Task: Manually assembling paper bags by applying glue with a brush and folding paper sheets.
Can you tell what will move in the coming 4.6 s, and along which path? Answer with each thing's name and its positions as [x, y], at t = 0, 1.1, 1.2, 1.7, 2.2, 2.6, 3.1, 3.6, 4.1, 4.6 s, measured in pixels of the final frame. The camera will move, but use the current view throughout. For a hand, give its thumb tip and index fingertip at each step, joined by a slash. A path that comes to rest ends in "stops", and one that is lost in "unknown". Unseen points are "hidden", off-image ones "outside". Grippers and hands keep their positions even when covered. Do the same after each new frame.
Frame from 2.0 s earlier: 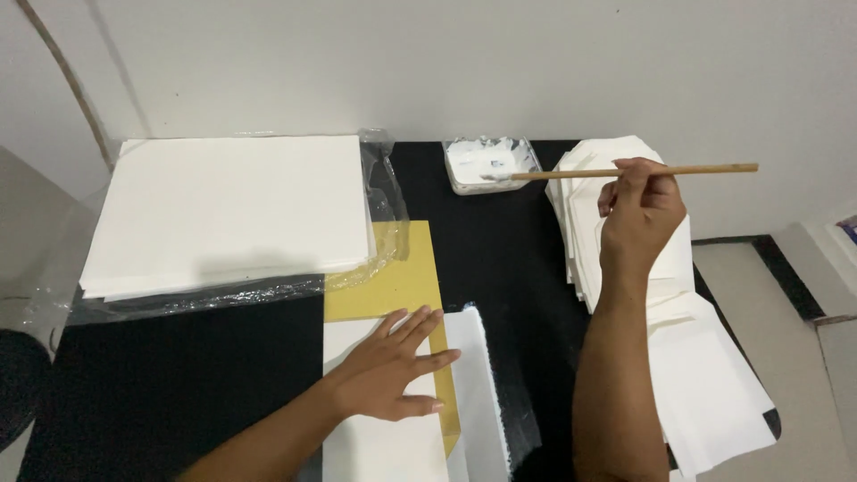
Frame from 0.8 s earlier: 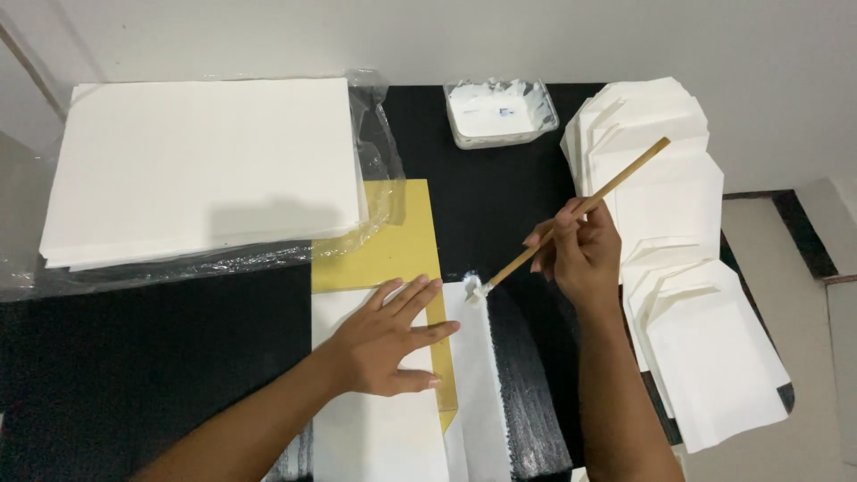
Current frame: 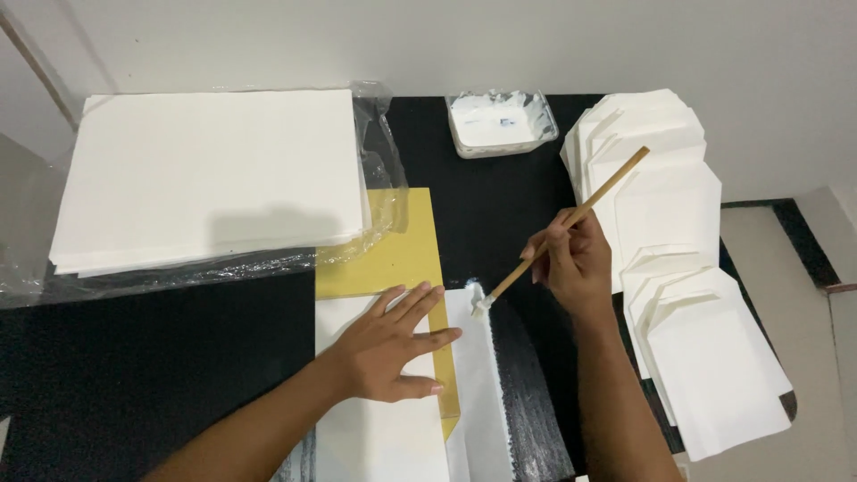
wooden glue brush: [562, 229] [590, 228] [578, 231] [588, 229] [573, 229] [550, 238] [591, 218] [538, 251] [551, 232] [562, 242]
right hand: [557, 220]/[554, 225] [589, 221]/[582, 221] [581, 219]/[572, 225] [588, 217]/[583, 222] [566, 221]/[565, 222] [549, 227]/[547, 233] [591, 218]/[581, 200] [525, 249]/[531, 248] [534, 234]/[544, 230] [545, 241]/[553, 237]

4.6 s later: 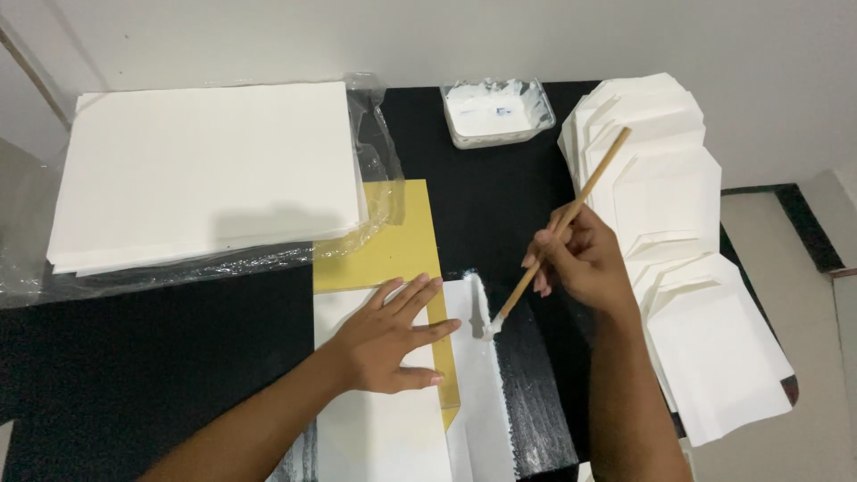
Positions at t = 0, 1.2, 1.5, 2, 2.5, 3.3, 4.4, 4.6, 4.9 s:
wooden glue brush: [558, 232] [641, 177] [566, 117] [571, 129] [614, 169] [626, 389] [625, 395] [590, 364] [610, 362]
right hand: [542, 232]/[550, 227] [622, 159]/[631, 164] [550, 110]/[550, 106] [566, 119]/[564, 120] [626, 160]/[619, 159] [582, 370]/[581, 366] [568, 362]/[560, 371] [539, 339]/[538, 342] [566, 358]/[559, 364]

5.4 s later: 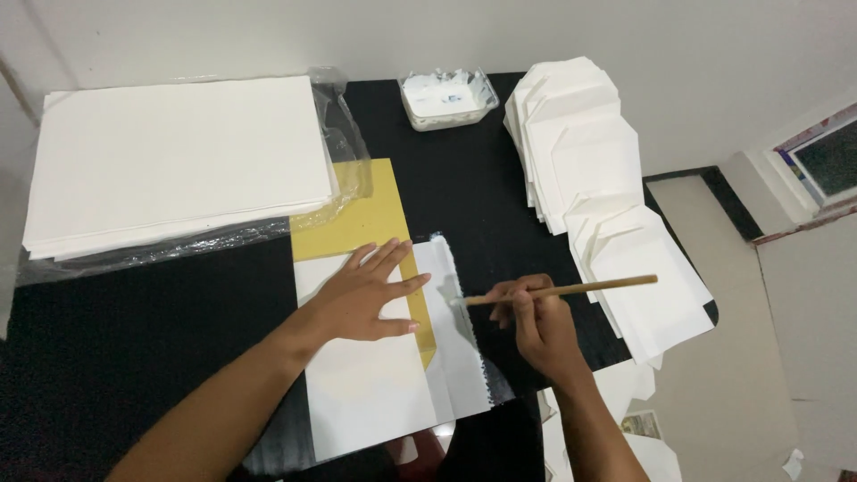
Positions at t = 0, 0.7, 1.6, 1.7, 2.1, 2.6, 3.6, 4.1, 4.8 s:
wooden glue brush: [556, 291] [591, 310] [596, 345] [576, 340] [596, 340] [593, 383] [595, 360] [604, 337] [508, 70]
left hand: [418, 326]/[422, 282] [419, 331]/[434, 331] [422, 375]/[441, 331] stops
right hand: [518, 287]/[505, 295] [532, 309]/[537, 304] [538, 334]/[542, 328] [523, 337]/[527, 332] [547, 353]/[542, 343] [525, 355]/[536, 352] [526, 360]/[535, 359] [553, 362]/[553, 360] [473, 75]/[481, 73]

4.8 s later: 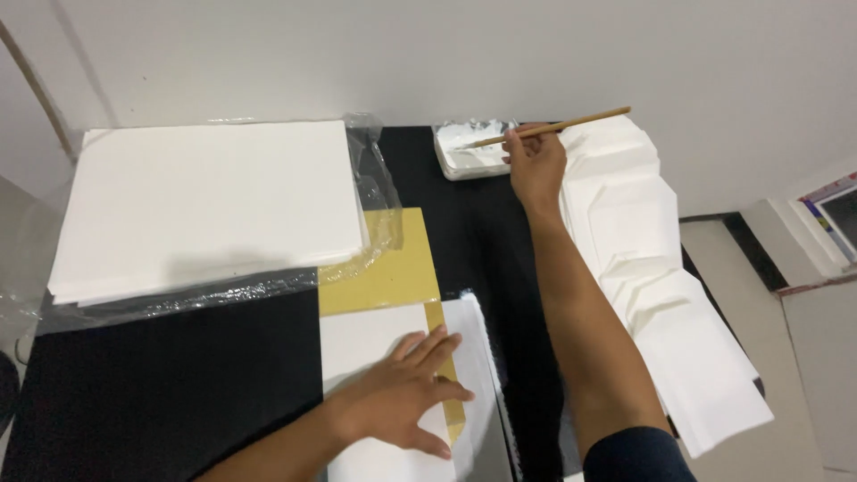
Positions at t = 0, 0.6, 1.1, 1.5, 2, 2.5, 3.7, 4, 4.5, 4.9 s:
wooden glue brush: [545, 130] [545, 131] [582, 165] [618, 285] [668, 478] [658, 472] outside outside outside outside
right hand: [509, 133]/[516, 131] [514, 134]/[521, 132] [561, 157]/[569, 152] [613, 277]/[624, 268] [612, 472]/[645, 470] [589, 462]/[617, 465] outside outside outside outside

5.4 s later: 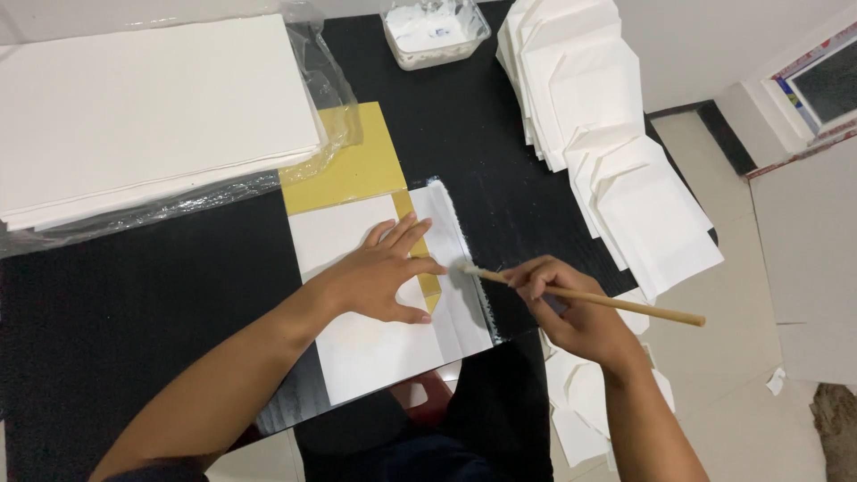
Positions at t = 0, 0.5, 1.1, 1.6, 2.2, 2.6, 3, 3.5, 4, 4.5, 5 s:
wooden glue brush: [581, 296] [616, 325] [598, 320] [647, 192] [478, 41] [467, 57] stops
left hand: [428, 322]/[437, 275] [423, 320]/[443, 272] [424, 321]/[441, 272] [422, 310]/[439, 267] [424, 297]/[443, 268] [412, 268]/[434, 256] [430, 256]/[415, 216] [430, 266]/[411, 218] [429, 265]/[411, 217] [419, 268]/[410, 218] [396, 291]/[374, 226]
right hand: [523, 299]/[532, 300] [558, 354]/[567, 351] [548, 353]/[555, 348] [586, 212]/[586, 200] [449, 35]/[458, 36] [468, 117]/[487, 98] [503, 376]/[482, 366] [506, 380]/[479, 362] [464, 379]/[477, 350] [464, 350]/[450, 366] [447, 360]/[460, 380]

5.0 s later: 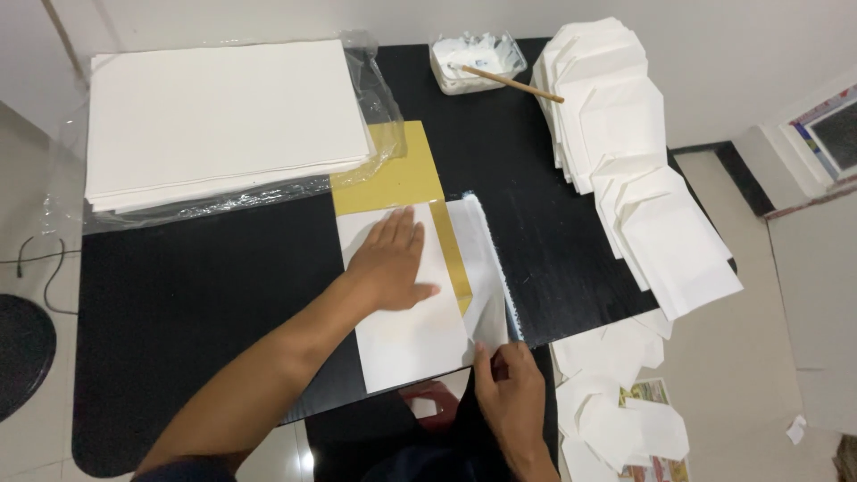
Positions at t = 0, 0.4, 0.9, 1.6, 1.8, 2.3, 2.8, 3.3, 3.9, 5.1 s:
folded white paper sheet: [424, 292] [426, 294] [427, 294] [429, 294] [429, 294] [412, 295] [418, 295] [411, 295] stops
left hand: [433, 287]/[418, 226] [413, 312]/[387, 251] [415, 311]/[390, 251] [413, 312]/[389, 253] [413, 311]/[388, 253] [412, 309]/[389, 251] [413, 311]/[390, 249] [415, 318]/[396, 249] [416, 333]/[425, 245] [451, 323]/[429, 244]
right hand: [481, 351]/[492, 371] [486, 344]/[495, 349] [483, 341]/[504, 330] [484, 302]/[520, 266] [481, 293]/[516, 253] [459, 283]/[472, 261] [550, 245]/[482, 232] [545, 253]/[469, 234] [451, 277]/[438, 242] [451, 358]/[448, 287]

